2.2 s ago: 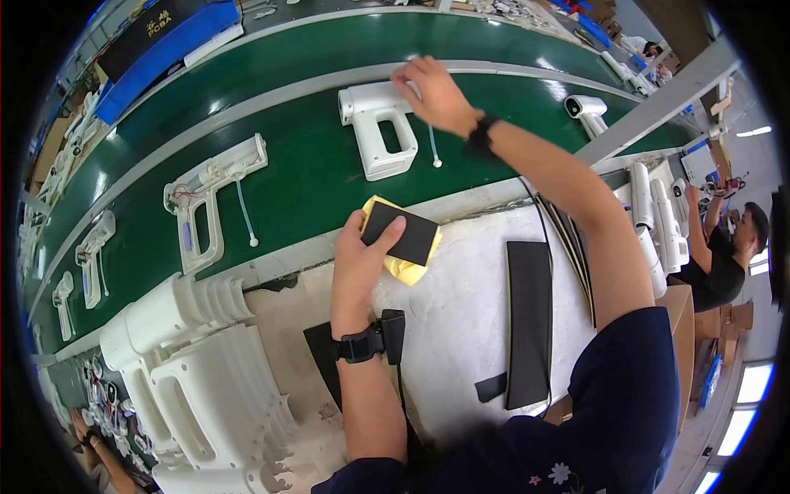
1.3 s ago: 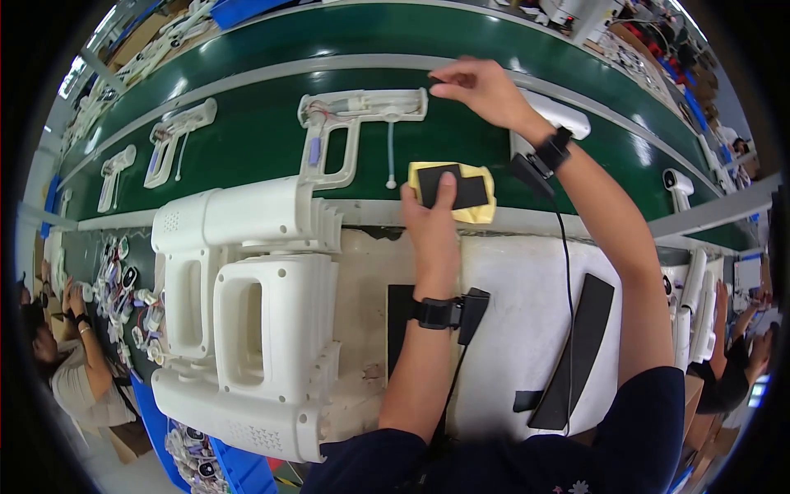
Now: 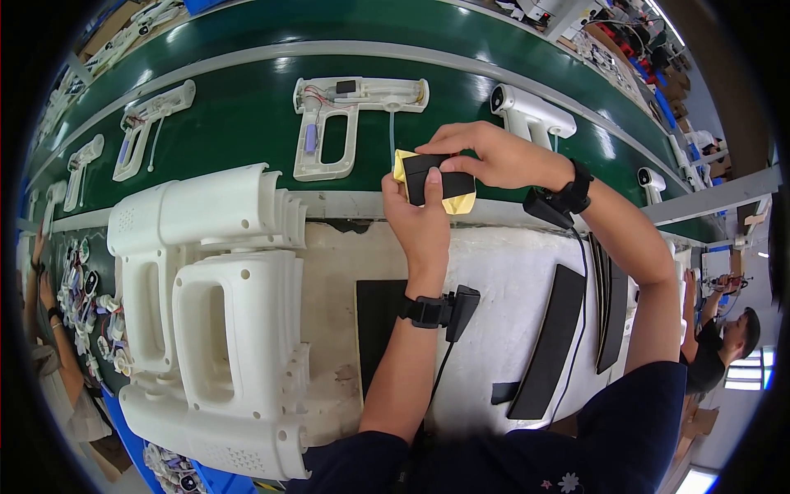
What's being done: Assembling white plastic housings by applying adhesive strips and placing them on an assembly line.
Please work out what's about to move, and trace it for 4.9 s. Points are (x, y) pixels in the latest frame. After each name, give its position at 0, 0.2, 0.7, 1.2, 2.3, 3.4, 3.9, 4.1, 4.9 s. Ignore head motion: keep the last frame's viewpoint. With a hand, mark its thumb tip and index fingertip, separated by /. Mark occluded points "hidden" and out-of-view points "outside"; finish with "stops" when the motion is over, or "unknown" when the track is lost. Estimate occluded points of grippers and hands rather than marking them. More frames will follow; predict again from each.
yellow backing sheet with black foam pads: (437, 183) (437, 181) (485, 219) (491, 244) (492, 243) (489, 243) (486, 244) (486, 246) (476, 243)
black foam pad: (423, 162) (418, 157) (377, 144) (342, 134) (383, 135) hidden hidden hidden hidden
white plastic housing cover: (175, 222) (175, 222) (175, 222) (175, 222) (185, 79) (416, 115) (430, 118) (428, 122) (440, 121)
left hand: (436, 168)/(419, 166) (433, 166)/(417, 163) (471, 193)/(463, 186) (495, 225)/(482, 200) (498, 227)/(487, 203) (494, 227)/(482, 204) (492, 228)/(481, 203) (490, 227)/(479, 202) (489, 224)/(474, 204)
right hand: (449, 165)/(423, 154) (440, 155)/(419, 150) (372, 117)/(344, 118) (378, 142)/(331, 147) (264, 66)/(263, 15) (456, 113)/(430, 76) (447, 79)/(445, 79) (451, 78)/(458, 91) (474, 116)/(477, 86)

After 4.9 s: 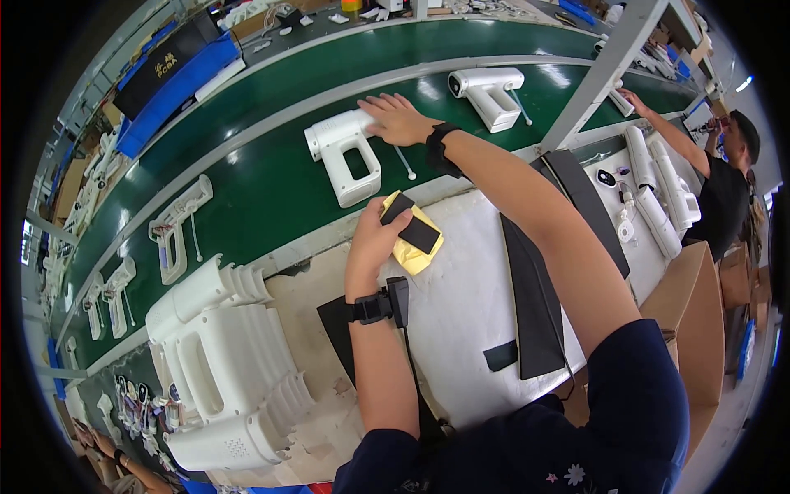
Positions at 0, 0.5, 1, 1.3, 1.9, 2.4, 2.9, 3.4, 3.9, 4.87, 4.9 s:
yellow backing sheet with black foam pads: (411, 233) (430, 237) (494, 270) (458, 262) (485, 265) (455, 283) (455, 281) (431, 285) (413, 288) (481, 308) (481, 308)
white plastic housing cover: (344, 148) (347, 122) (347, 122) (347, 122) (347, 122) (347, 122) (347, 122) (347, 122) (347, 122) hidden hidden
stack of white plastic housing covers: hidden hidden (670, 415) (670, 415) (670, 415) (670, 415) (659, 414) (650, 419) (652, 410) (649, 197) (630, 190)
left hand: (410, 212)/(396, 202) (434, 212)/(425, 194) (498, 235)/(501, 231) (453, 218)/(454, 218) (470, 232)/(454, 224) (441, 251)/(428, 254) (441, 246)/(432, 252) (417, 250)/(412, 254) (398, 254)/(397, 259) (526, 293)/(491, 196) (546, 283)/(493, 171)
right hand: (371, 128)/(360, 101) (495, 117)/(507, 81) unknown

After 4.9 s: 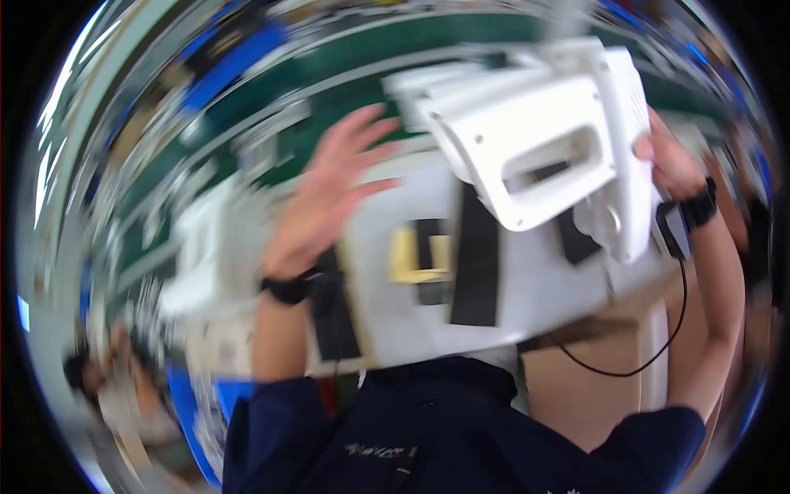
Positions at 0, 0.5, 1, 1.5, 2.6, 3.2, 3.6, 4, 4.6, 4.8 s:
yellow backing sheet with black foam pads: (420, 253) (420, 253) (420, 253) (420, 253) (420, 253) (420, 253) (420, 253) (420, 253) (414, 261) (410, 234)
stack of white plastic housing covers: (555, 136) (142, 207) (157, 217) (166, 225) (167, 214) (165, 219) (170, 212) stops
black foam pad: hidden hidden hidden hidden hidden hidden hidden hidden (417, 233) (392, 205)
left hand: (347, 169)/(373, 111) (102, 272)/(133, 252) (131, 258)/(147, 259) (126, 270)/(142, 277) (129, 243)/(144, 248) (155, 226)/(163, 230) (139, 234)/(145, 237) (239, 321)/(235, 279) (428, 262)/(408, 214) (405, 230)/(400, 201)
right hand: (633, 140)/(593, 96) (140, 165)/(154, 174) (151, 189)/(163, 200) (149, 214)/(156, 215) (209, 155)/(248, 173) (176, 161)/(183, 180) (200, 138)/(228, 138) (374, 146)/(384, 143) (445, 245)/(434, 221) (419, 211)/(399, 194)

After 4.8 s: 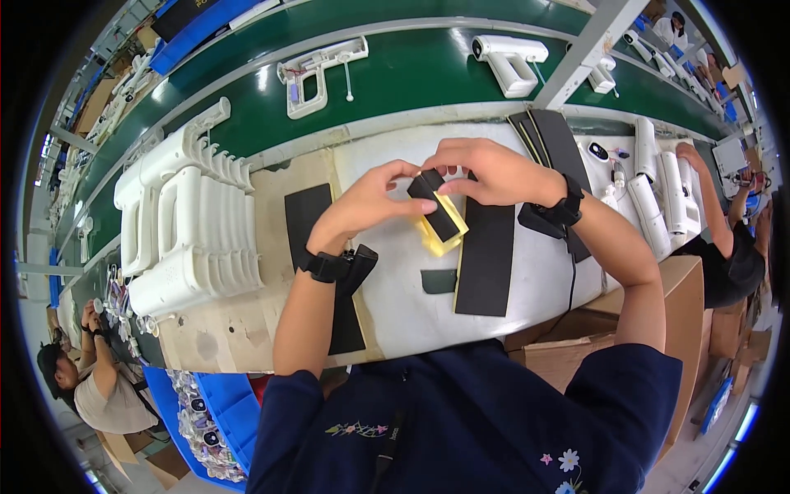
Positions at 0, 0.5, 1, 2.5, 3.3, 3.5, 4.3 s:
yellow backing sheet with black foam pads: (438, 215) (373, 146) (361, 134) (338, 121) (377, 144) (377, 147) (375, 169)
black foam pad: (426, 184) (385, 42) (354, 47) (391, 46) stops
black foam pad: hidden hidden hidden (341, 103) (362, 74) (360, 75) (376, 71)
white plastic housing cover: (153, 168) (153, 168) (153, 168) (153, 168) (153, 168) (153, 168) (113, 172)
left hand: (433, 210)/(424, 178) (361, 124)/(366, 119) (356, 115)/(359, 115) (327, 113)/(323, 124) (366, 126)/(362, 129) (369, 130)/(363, 130) (347, 146)/(336, 137)
right hand: (448, 192)/(428, 171) (367, 47)/(356, 34) (340, 46)/(324, 51) (347, 103)/(337, 100) (358, 86)/(366, 70) (357, 89)/(367, 72) (154, 154)/(135, 112)

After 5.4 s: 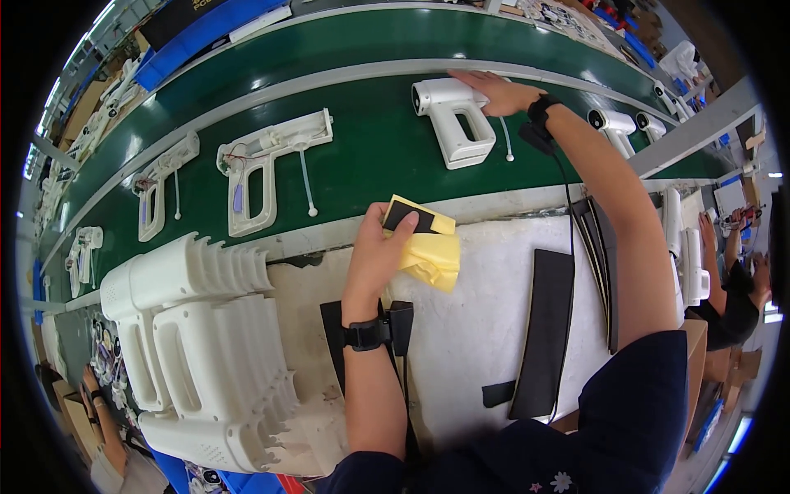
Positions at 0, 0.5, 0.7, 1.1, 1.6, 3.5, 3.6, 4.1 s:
yellow backing sheet with black foam pads: (422, 242) (423, 244) (415, 241) (414, 227) (391, 218) (443, 283) stops
black foam pad: hidden hidden hidden hidden (341, 201) (271, 152) stops
left hand: (415, 217)/(405, 212) (415, 215)/(404, 215) (408, 212)/(398, 213) (393, 197)/(388, 206) (378, 194)/(368, 200) (451, 260)/(437, 241) stops
right hand: (477, 108)/(448, 73) (474, 77)/(480, 84) (475, 79)/(478, 81) (427, 188)/(407, 172) (393, 197)/(373, 181) (321, 170)/(295, 176) (327, 170)/(298, 181) (343, 162)/(302, 178)

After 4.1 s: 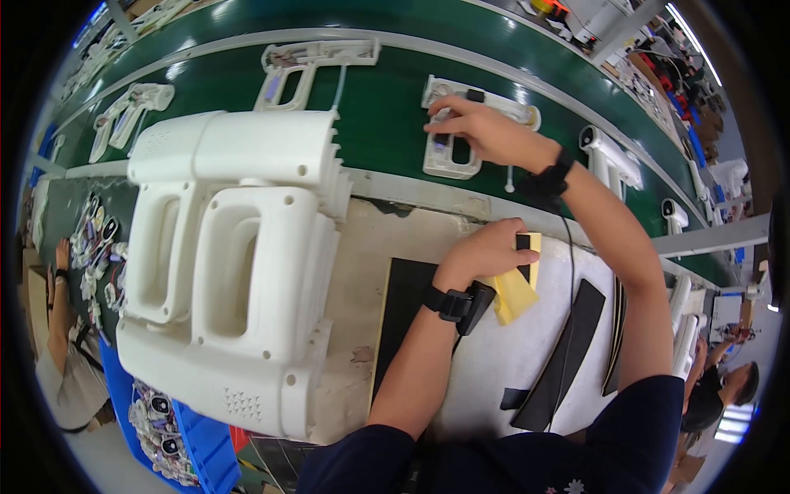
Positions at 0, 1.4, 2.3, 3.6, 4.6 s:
yellow backing sheet with black foam pads: (517, 275) (519, 274) (519, 275) (498, 240) (506, 225)
white plastic housing cover: (216, 158) (501, 116) (512, 130) (593, 177) (593, 177)
left hand: (536, 258)/(522, 242) (538, 257)/(521, 238) (539, 257)/(521, 236) (516, 184)/(504, 186) (523, 190)/(504, 168)
right hand: (472, 134)/(430, 129) (535, 114)/(519, 81) (535, 135)/(527, 94) (519, 188)/(517, 182) (523, 206)/(533, 181)

